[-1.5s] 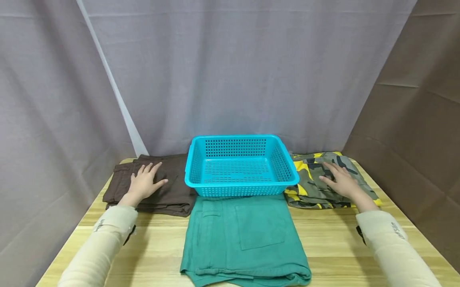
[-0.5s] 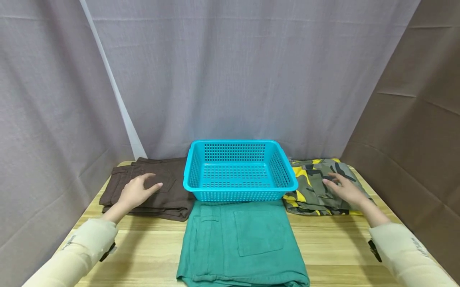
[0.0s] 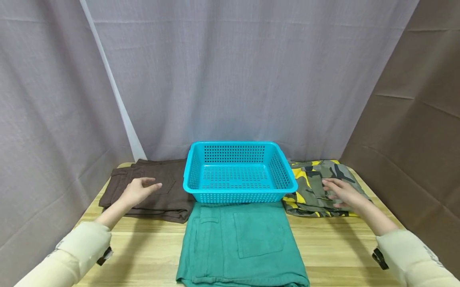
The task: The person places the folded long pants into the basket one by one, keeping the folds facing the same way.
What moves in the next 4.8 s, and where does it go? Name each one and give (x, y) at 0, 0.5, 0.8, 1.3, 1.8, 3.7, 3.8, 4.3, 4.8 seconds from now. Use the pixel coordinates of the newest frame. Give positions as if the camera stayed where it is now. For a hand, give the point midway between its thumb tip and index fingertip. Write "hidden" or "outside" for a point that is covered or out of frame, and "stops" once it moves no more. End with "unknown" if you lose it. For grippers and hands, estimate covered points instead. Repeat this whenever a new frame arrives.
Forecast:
folded green pants: (242, 243) (242, 243) (242, 243) (242, 243) (242, 243) (241, 242) (241, 242) (243, 241) (244, 233)
left hand: (167, 181) (168, 188) (172, 196) (176, 215) (181, 224) (209, 228) (210, 227) (211, 222) (210, 218)
right hand: (330, 179) (326, 183) (322, 193) (316, 207) (311, 219) unknown

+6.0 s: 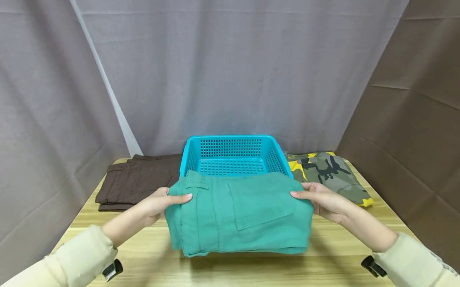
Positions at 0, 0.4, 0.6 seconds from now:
folded green pants: (240, 213) (241, 206) (242, 200)
left hand: (203, 196) (202, 188) (202, 184)
right hand: (297, 192) (296, 182) (297, 177)

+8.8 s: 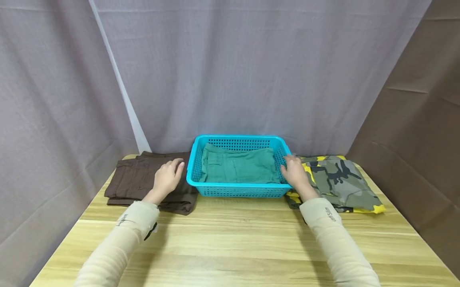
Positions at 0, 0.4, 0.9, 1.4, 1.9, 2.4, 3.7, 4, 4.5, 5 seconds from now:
folded brown pants: (152, 181) (152, 181) (151, 181) (152, 181) (150, 184) (147, 192) (137, 224) stops
left hand: (192, 161) (189, 172) (189, 175) (189, 181) (188, 186) (185, 193) (177, 223) (177, 225) (167, 225) (146, 214)
right hand: (290, 161) (290, 160) (290, 161) (289, 160) (290, 161) (290, 160) (290, 160) (291, 159) (293, 157) (274, 172)

